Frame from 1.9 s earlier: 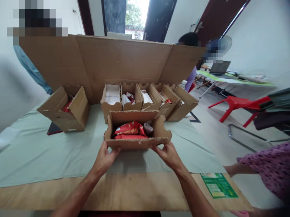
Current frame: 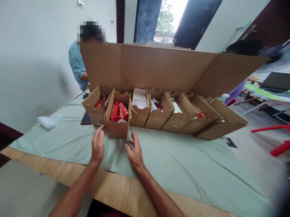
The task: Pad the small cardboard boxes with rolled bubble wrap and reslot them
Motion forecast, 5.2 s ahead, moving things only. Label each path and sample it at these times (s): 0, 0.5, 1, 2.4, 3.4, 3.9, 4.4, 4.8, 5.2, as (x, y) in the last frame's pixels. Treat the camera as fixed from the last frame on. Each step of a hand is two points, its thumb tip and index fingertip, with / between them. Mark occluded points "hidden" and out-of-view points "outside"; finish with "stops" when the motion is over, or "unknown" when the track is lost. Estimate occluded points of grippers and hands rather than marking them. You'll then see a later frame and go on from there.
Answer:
small cardboard box with red and white packets: (97, 106) (97, 106) (97, 106) (122, 140) (155, 129) stops
bubble wrap sheet: (46, 122) (46, 122) (46, 122) (46, 122) (46, 122) (45, 120) (64, 134) (164, 184) (173, 180)
left hand: (102, 130)/(105, 126) (124, 128)/(123, 122) (88, 112)/(88, 102) (103, 146)/(102, 134) (116, 118)/(119, 116) (57, 117)/(50, 117) (65, 141)/(65, 137) (149, 190)/(150, 175) (144, 181)/(137, 149)
right hand: (125, 145)/(128, 132) (127, 149)/(124, 145) (127, 148)/(124, 145) (144, 154)/(141, 144) (170, 144)/(165, 146) unknown

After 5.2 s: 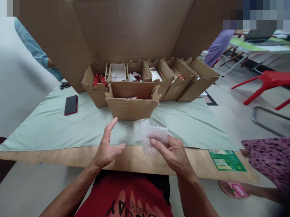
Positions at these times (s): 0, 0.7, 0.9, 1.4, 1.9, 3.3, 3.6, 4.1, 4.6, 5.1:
bubble wrap sheet: (150, 136) (137, 147) (134, 149) (129, 153) (135, 157) (133, 145) (135, 144) (134, 147) (139, 150) (139, 157)
left hand: (125, 142)/(118, 119) (111, 140)/(111, 140) (120, 140)/(121, 133) (145, 152)/(145, 143) (141, 138)/(141, 143) (117, 147)/(115, 134) (125, 142)/(125, 129) (117, 145)/(115, 133) (116, 170)/(118, 152) (103, 162)/(105, 159)
right hand: (151, 140)/(147, 138) (170, 132)/(171, 136) (158, 136)/(157, 139) (151, 139)/(151, 141) (161, 152)/(167, 137) (150, 147)/(153, 134) (142, 141)/(143, 129) (150, 143)/(150, 132) (160, 172)/(157, 158) (177, 172)/(172, 171)

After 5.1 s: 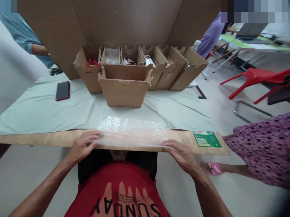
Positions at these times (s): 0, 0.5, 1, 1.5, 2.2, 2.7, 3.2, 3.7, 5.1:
bubble wrap sheet: (131, 134) (133, 129) (133, 131) (112, 127) (100, 114) (100, 117) (105, 120) (109, 125) (156, 65)
left hand: (97, 141)/(100, 139) (104, 125)/(102, 125) (98, 122)/(96, 123) (102, 115)/(105, 110) (98, 127)/(96, 117) (101, 134)/(103, 129) (99, 129)/(100, 123) (102, 124)/(102, 122) (111, 97)/(110, 81)
right hand: (165, 146)/(161, 146) (161, 128)/(162, 126) (160, 131)/(160, 131) (126, 140)/(125, 130) (107, 118)/(107, 111) (111, 125)/(105, 126) (112, 131)/(107, 127) (112, 128)/(111, 121) (157, 64)/(158, 61)

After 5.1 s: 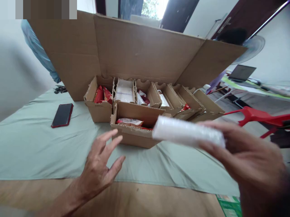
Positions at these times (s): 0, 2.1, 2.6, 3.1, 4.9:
small cardboard box with red and white packets: (137, 125) (121, 151) (120, 149) (82, 147) (72, 103)
bubble wrap sheet: (188, 133) (139, 145) (135, 145) (100, 148) (77, 96)
left hand: (120, 153)/(124, 136) (100, 168)/(99, 150) (96, 171)/(95, 154) (42, 159)/(42, 144) (54, 108)/(59, 100)
right hand: (192, 137)/(188, 126) (143, 170)/(141, 154) (138, 176)/(136, 162) (106, 168)/(110, 142) (76, 131)/(87, 112)

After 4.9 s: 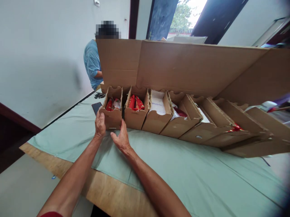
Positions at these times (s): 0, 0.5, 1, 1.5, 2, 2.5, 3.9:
small cardboard box with red packets: (136, 109) (136, 109) (136, 109) (136, 109) (134, 111) (132, 110) (130, 113)
smartphone in red case: (97, 108) (95, 108) (94, 108) (91, 117) (88, 119) stops
right hand: (111, 133)/(121, 118) (129, 147)/(127, 136) (129, 147)/(126, 139) (135, 132)/(136, 118) (134, 116)/(132, 114) (130, 115)/(129, 112) (174, 159)/(170, 152)

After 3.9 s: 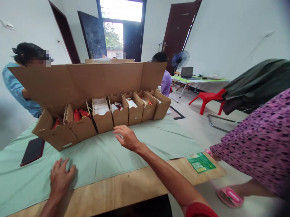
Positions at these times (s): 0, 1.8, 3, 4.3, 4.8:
bubble wrap sheet: hidden (161, 101) (128, 153) (131, 159) (131, 159)
left hand: (73, 164)/(72, 159) (113, 152)/(112, 147) (123, 154)/(122, 144) (122, 153)/(118, 143) (122, 154)/(119, 144)
right hand: (117, 136)/(113, 133) (160, 99)/(161, 99) (141, 102)/(143, 103) (137, 109)/(135, 110) (136, 111)/(137, 112)

